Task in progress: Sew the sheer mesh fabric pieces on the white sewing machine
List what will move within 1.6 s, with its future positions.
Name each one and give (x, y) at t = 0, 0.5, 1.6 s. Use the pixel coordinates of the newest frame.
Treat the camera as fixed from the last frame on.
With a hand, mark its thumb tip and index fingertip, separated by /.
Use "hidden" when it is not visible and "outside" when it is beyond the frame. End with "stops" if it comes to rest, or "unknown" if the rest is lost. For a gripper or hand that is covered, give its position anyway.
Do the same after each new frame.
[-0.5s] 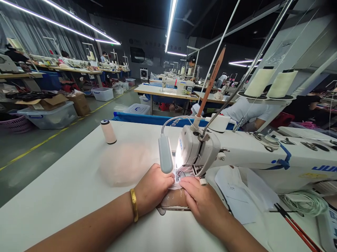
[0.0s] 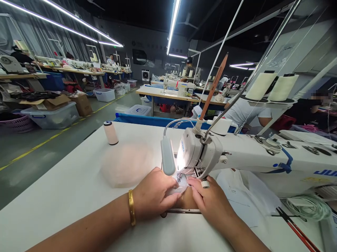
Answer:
sheer white mesh fabric piece: (181, 188) (188, 192) (181, 191)
left hand: (175, 189)/(169, 194) (174, 192)/(166, 200) (175, 192)/(175, 203)

